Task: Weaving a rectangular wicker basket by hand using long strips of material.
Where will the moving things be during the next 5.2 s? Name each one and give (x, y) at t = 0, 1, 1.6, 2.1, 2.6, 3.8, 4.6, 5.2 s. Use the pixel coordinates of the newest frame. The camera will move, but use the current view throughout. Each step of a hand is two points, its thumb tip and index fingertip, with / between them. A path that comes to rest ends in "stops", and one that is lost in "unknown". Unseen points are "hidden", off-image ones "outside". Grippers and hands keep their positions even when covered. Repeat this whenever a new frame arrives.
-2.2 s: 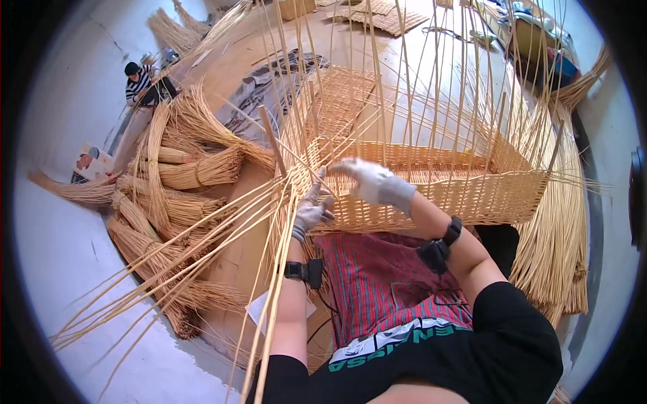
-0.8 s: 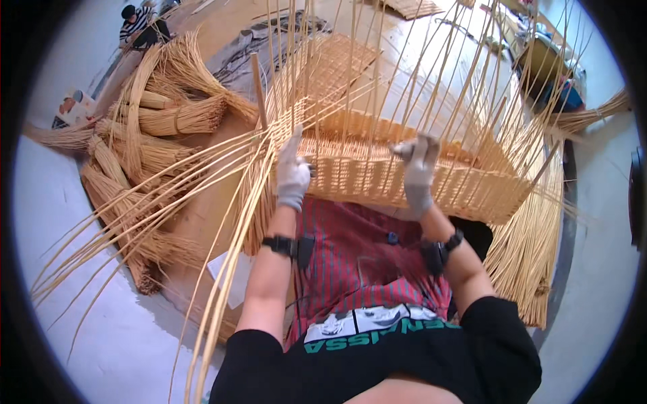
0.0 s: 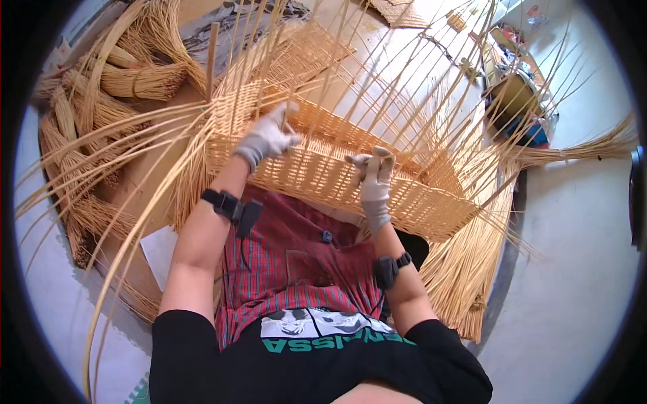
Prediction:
rectangular wicker basket: (334, 162) (344, 159) (362, 171) (379, 181) (368, 169) (351, 170) (333, 157) (333, 157)
long wicker strip: (369, 162) (414, 165) (404, 195) (422, 181) (444, 166) hidden hidden hidden
long wicker strip: hidden hidden hidden hidden hidden hidden (172, 220) (298, 151)
left hand: (309, 132)/(296, 114) (340, 156)/(333, 150) (350, 176)/(374, 164) (391, 157)/(396, 147) (400, 161)/(391, 161) (425, 214)/(439, 204) (187, 184)/(184, 166) (166, 146)/(167, 121)
right hand: (370, 163)/(370, 153) (412, 156)/(420, 140) (404, 190)/(403, 185) (380, 170)/(380, 165) (452, 156)/(464, 147) (474, 208)/(482, 202) (167, 266)/(148, 240) (316, 134)/(307, 144)

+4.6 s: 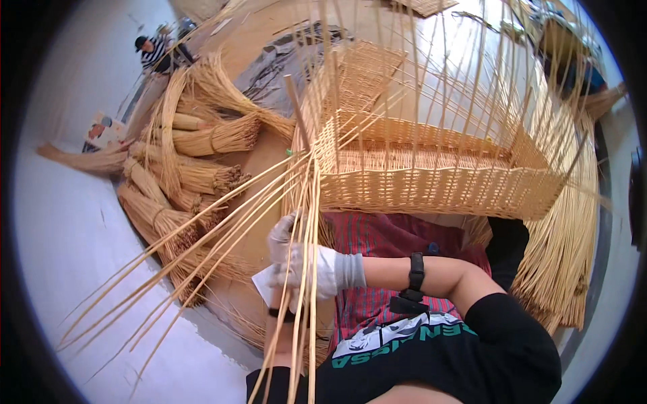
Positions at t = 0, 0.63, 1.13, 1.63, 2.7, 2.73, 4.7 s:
long wicker strip: (295, 258) (399, 172) (447, 148) (399, 167) (375, 115) (370, 115) (473, 134)
left hand: (302, 223)/(294, 207) (274, 194)/(268, 173) (329, 172)/(319, 169) (330, 167)/(331, 171) (365, 162)/(355, 174) (364, 162)/(355, 174) (445, 158)/(437, 166)
right hand: (294, 298)/(273, 279) (410, 152)/(404, 163) (399, 154)/(398, 150) (407, 157)/(408, 143) (387, 120)/(387, 100) (376, 109)/(371, 84) (482, 143)/(486, 118)

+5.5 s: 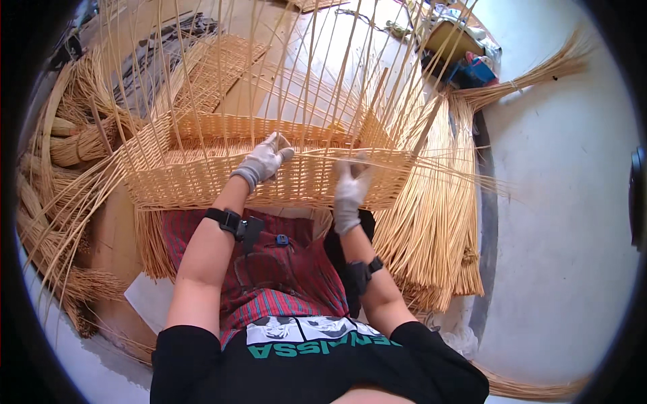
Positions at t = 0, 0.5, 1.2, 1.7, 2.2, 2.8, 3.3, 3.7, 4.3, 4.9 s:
rectangular wicker basket: (268, 164) (277, 163) (281, 170) (273, 170) (254, 162) (240, 164) (229, 162) (225, 158) (224, 161) (215, 157)
long wicker strip: (359, 162) (382, 153) (417, 157) (411, 150) hidden hidden hidden hidden hidden hidden
long wicker strip: hidden hidden hidden hidden hidden hidden hidden (144, 129) (209, 262) (220, 140)
left hand: (293, 149)/(288, 143) (294, 143)/(288, 135) (337, 149)/(329, 148) (357, 138)/(349, 140) (370, 160)/(371, 135) (132, 193)/(127, 184) (113, 216)/(116, 202) (102, 207)/(114, 205) (146, 207)/(147, 198) (151, 171)/(147, 152)
right hand: (347, 154)/(359, 149) (375, 157)/(374, 150) (418, 160)/(413, 158) (432, 119)/(439, 107) (398, 141)/(391, 144) (141, 264)/(135, 260) (100, 266)/(80, 256) (151, 140)/(145, 109) (179, 253)/(161, 250) (207, 140)/(205, 135)

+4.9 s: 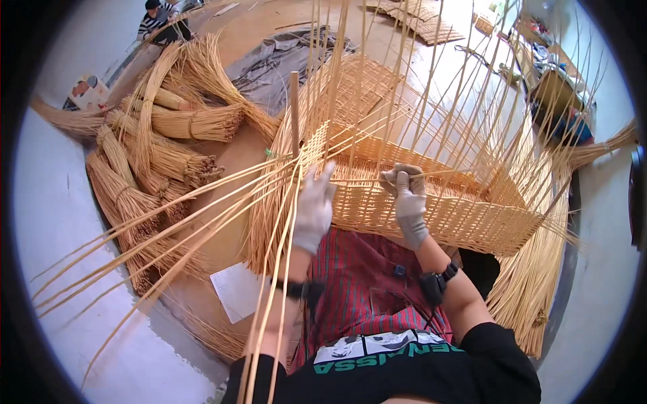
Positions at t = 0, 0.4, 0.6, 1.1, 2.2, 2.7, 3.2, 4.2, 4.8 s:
rectangular wicker basket: (420, 194) (423, 196) (418, 191) (425, 194) (437, 200) (438, 201) (445, 204) (446, 202) (473, 209)
long wicker strip: (414, 176) (357, 119) (401, 177) (446, 199) (475, 210) (494, 203) (471, 146) (496, 174) (517, 153)
left hand: (328, 183)/(331, 162) (338, 172)/(338, 171) (339, 181)/(342, 174) (352, 159)/(340, 163) (416, 176)/(418, 159) (417, 188)/(409, 183) (449, 186)/(442, 197) (470, 194)/(459, 199) (492, 220)/(506, 193)
right hand: (400, 171)/(399, 166) (359, 114)/(364, 87) (408, 174)/(414, 159) (427, 193)/(427, 194) (457, 201)/(462, 198) (482, 203)/(484, 195) (482, 152)/(483, 134) (502, 174)/(514, 151) (517, 160)/(524, 140)

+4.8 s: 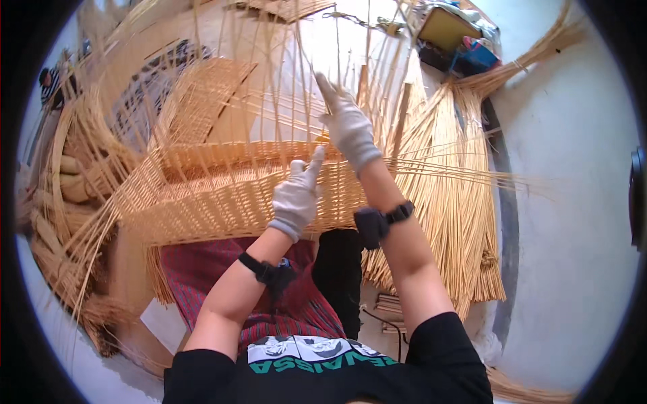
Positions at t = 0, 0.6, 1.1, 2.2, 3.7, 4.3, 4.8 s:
rectangular wicker basket: (261, 190) (267, 190) (272, 192) (286, 191) (286, 191) (281, 184) (286, 189)
long wicker strip: (321, 96) (426, 127) hidden hidden hidden hidden hidden
left hand: (319, 189)/(321, 151) (356, 178)/(376, 153) (394, 182)/(394, 149) (377, 149)/(384, 143) (395, 174)/(396, 157) (390, 167)/(389, 147) (390, 171)/(388, 146)
right hand: (328, 105)/(323, 76) (457, 104)/(467, 93) (396, 157)/(394, 133) (407, 162)/(411, 141) (417, 159)/(421, 144) (438, 110)/(427, 106) (437, 132)/(431, 131)

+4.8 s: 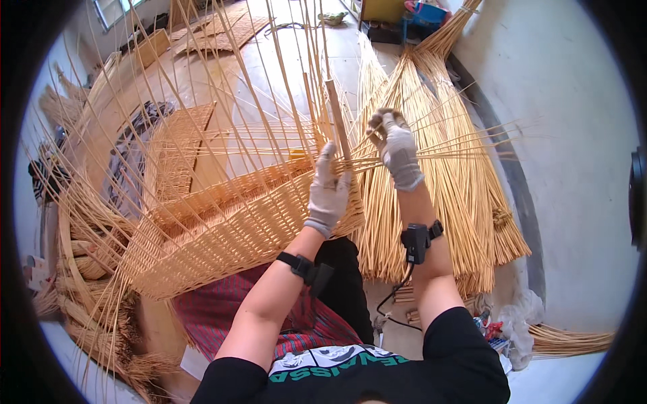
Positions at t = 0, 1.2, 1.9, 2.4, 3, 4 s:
rectangular wicker basket: (246, 222) (199, 247) (188, 245) (188, 245) (185, 243) (193, 242)
long wicker strip: hidden hidden (162, 334) (201, 288) (164, 299) (186, 251)
left hand: (344, 171)/(333, 147) (149, 301)/(144, 298) (110, 299)/(93, 290) (135, 292)/(127, 290) (141, 277)/(140, 270) (146, 278)/(148, 275)
right hand: (384, 112)/(377, 114) (284, 242)/(279, 236) (177, 369)/(178, 360) (189, 248)/(181, 249) (174, 300)/(167, 297) (188, 254)/(185, 254)

